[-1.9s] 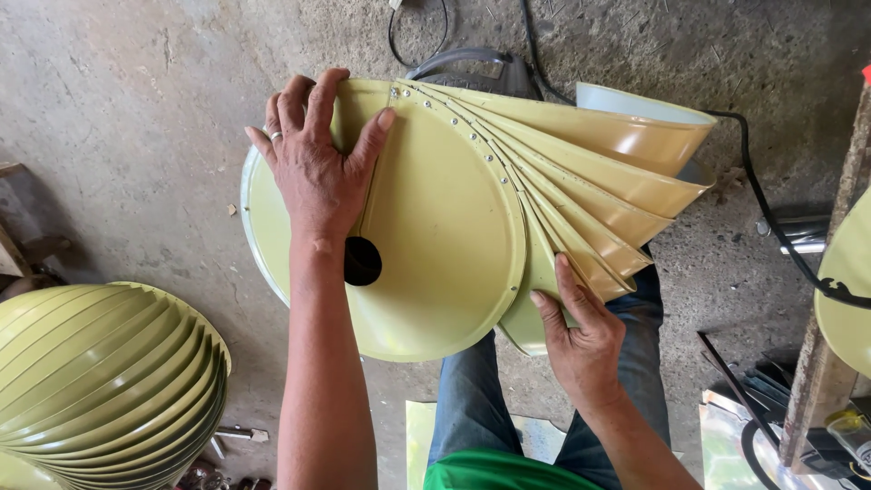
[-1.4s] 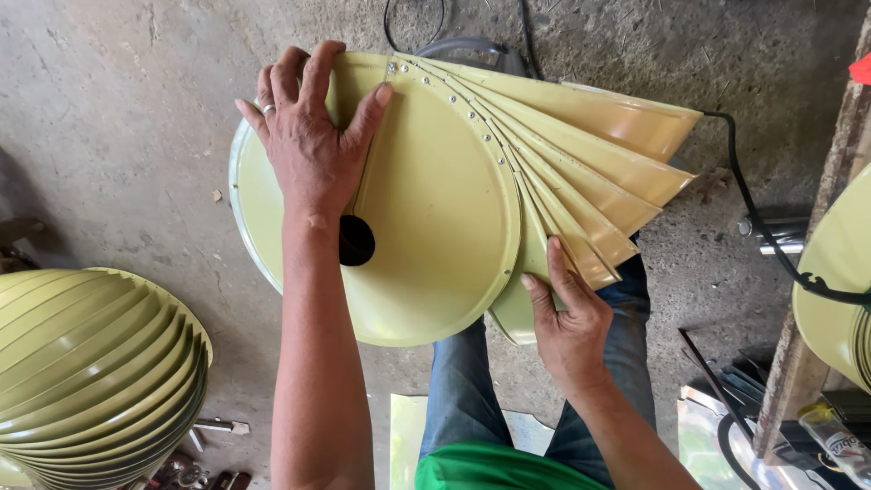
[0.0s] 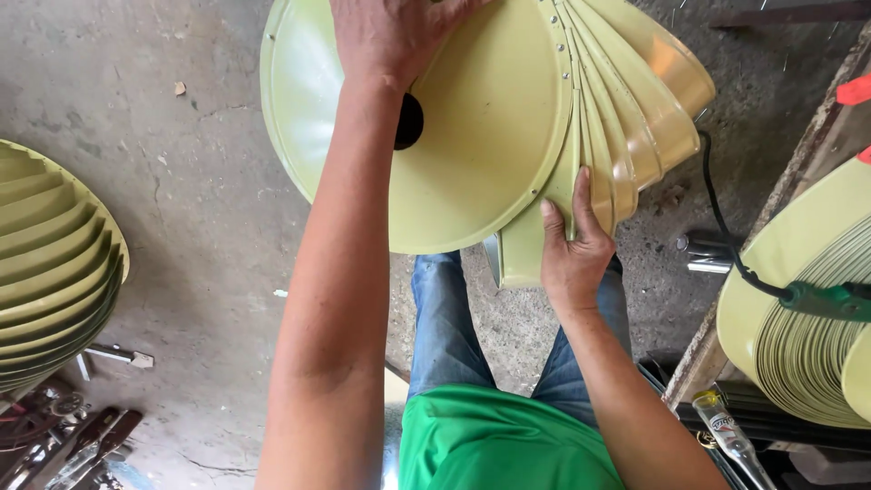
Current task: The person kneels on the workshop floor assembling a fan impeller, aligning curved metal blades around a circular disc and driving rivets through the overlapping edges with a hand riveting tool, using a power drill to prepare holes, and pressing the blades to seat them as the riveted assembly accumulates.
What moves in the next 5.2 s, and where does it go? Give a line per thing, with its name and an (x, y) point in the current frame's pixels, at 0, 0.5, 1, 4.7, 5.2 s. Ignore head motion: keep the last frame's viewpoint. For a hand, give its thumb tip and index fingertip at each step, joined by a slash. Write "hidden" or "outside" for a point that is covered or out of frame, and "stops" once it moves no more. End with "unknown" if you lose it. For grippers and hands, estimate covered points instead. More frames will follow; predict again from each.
right hand: (545, 206)/(586, 168) (545, 208)/(585, 171) (544, 209)/(583, 173) (568, 201)/(545, 180) (552, 235)/(530, 209)

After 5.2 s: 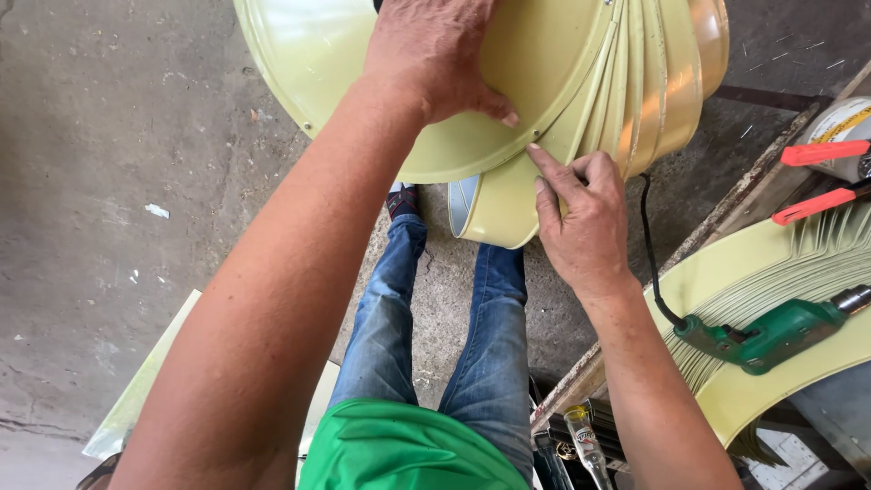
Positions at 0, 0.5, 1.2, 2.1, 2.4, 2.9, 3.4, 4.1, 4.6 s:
yellow-green impeller disc with riveted blades: hidden hidden (504, 26) (488, 9) (489, 6) (469, 5) (450, 5) (455, 3) (469, 8)
curved yellow-green metal blade: (510, 199) (511, 183) (523, 176) (492, 171) (492, 170) (496, 174) (483, 180) (487, 180) (490, 173)
right hand: (537, 188)/(529, 149) (510, 216)/(511, 185) (542, 202)/(589, 197) (541, 184)/(540, 199) (540, 182)/(540, 200) (545, 185)/(545, 198) (495, 197)/(520, 204) (493, 192)/(566, 185) (470, 186)/(563, 170)

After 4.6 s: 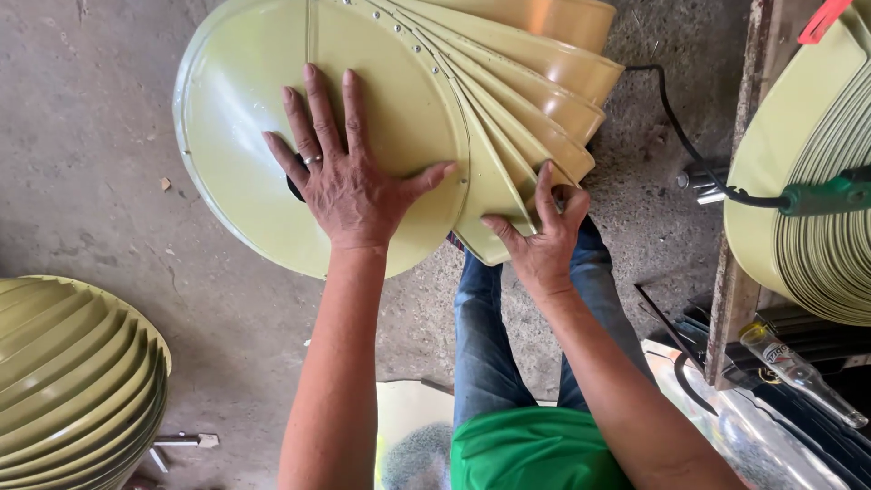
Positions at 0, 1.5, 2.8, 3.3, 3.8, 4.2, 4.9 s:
yellow-green impeller disc with riveted blades: (381, 129) (348, 145) (361, 145) (372, 144) (333, 154) (311, 157) (314, 153)
green corded power drill: (844, 193) (844, 193) outside outside (766, 171) (387, 218) (370, 182)
left hand: (455, 168)/(344, 73) (430, 173)/(322, 88) (439, 185)/(329, 97) (441, 196)/(335, 110) (432, 191)/(326, 102) (418, 191)/(311, 97) unknown
right hand: (482, 225)/(547, 163) (501, 225)/(522, 216) outside/(836, 191) outside unknown

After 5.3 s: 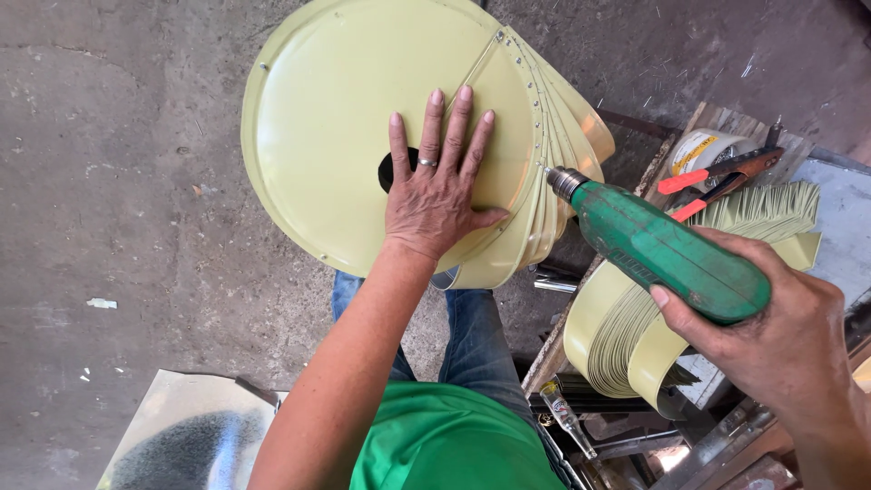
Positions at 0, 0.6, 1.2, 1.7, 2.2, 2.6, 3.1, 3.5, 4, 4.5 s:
yellow-green impeller disc with riveted blades: (433, 143) (433, 142) (425, 143) (424, 143) (421, 140) (422, 142) (422, 141) (420, 141) stops
green corded power drill: (663, 249) (648, 240) (627, 242) (631, 224) (630, 212) (630, 213) (625, 218) (626, 219) (626, 216) (610, 215)
right hand: (658, 293)/(702, 232) (645, 289)/(685, 227) (618, 283)/(661, 231) (628, 267)/(668, 211) (628, 259)/(670, 203) (626, 254)/(662, 199) (622, 259)/(656, 201) (625, 259)/(658, 205) (622, 258)/(657, 204) (613, 256)/(649, 201)

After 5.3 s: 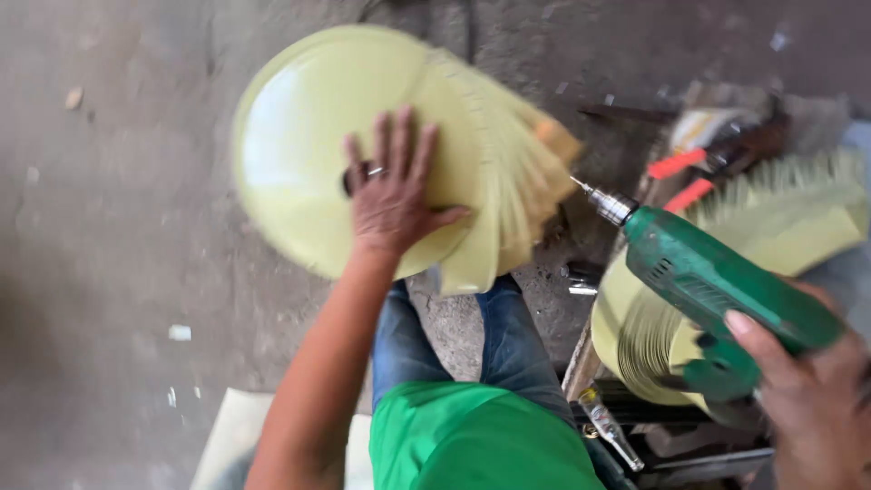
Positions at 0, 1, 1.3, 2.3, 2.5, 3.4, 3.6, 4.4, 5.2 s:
yellow-green impeller disc with riveted blades: (401, 161) (432, 176) (427, 188) (374, 173) (360, 174) stops
green corded power drill: (721, 289) (654, 297) (690, 279) stops
hand riveter with red handles: (721, 158) (721, 158) (721, 158) (540, 217) (525, 215) (489, 208) (490, 219) (517, 235) (519, 229)
left hand: (465, 220)/(423, 124) (439, 194)/(394, 127) (441, 212)/(399, 144) (437, 206)/(391, 131) (432, 208)/(387, 132) (441, 222)/(469, 179) (444, 221)/(472, 182) (448, 216)/(473, 186) (454, 227)/(471, 185)
right hand: (730, 324)/(748, 302) (677, 312)/(641, 308) (707, 256)/(713, 270) (514, 225)/(547, 178) (501, 222)/(536, 173) (485, 227)/(512, 166) (487, 238)/(505, 164) (516, 253)/(546, 244) (520, 254)/(544, 223)

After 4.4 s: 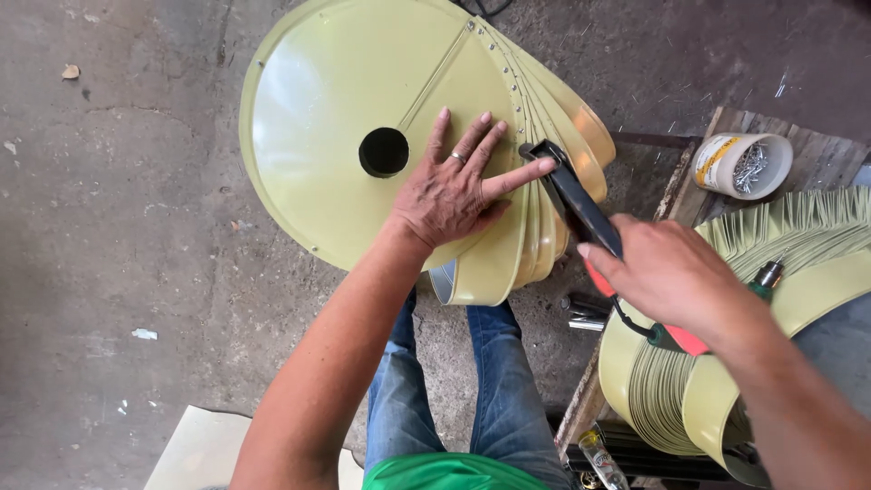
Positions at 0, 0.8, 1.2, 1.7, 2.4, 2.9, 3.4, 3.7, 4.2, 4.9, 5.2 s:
yellow-green impeller disc with riveted blades: (419, 142) (419, 145) (420, 146) (424, 149) (422, 148) (426, 148) (423, 147) (423, 145) (423, 143) (467, 146) (477, 150)
hand riveter with red handles: (591, 220) (592, 215) (577, 212) (585, 215) (594, 214) (589, 208) (588, 209) (580, 198) (679, 238) (522, 178) (502, 170)
left hand: (508, 200)/(551, 160) (514, 214)/(550, 159) (509, 222)/(538, 144) (516, 211)/(502, 126) (513, 207)/(501, 127) (513, 205)/(502, 126) (511, 202)/(500, 125) (508, 203)/(499, 124) (519, 215)/(500, 124) (538, 230)/(502, 191) (526, 208)/(506, 181)
right hand: (586, 243)/(617, 237) (588, 245)/(613, 217) (547, 241)/(576, 228) (568, 239)/(606, 230) (568, 240)/(597, 240) (571, 232)/(596, 204) (563, 228)/(593, 223) (560, 219)/(579, 220) (681, 241)/(669, 257) (562, 183)/(532, 209) (567, 194)/(552, 208)

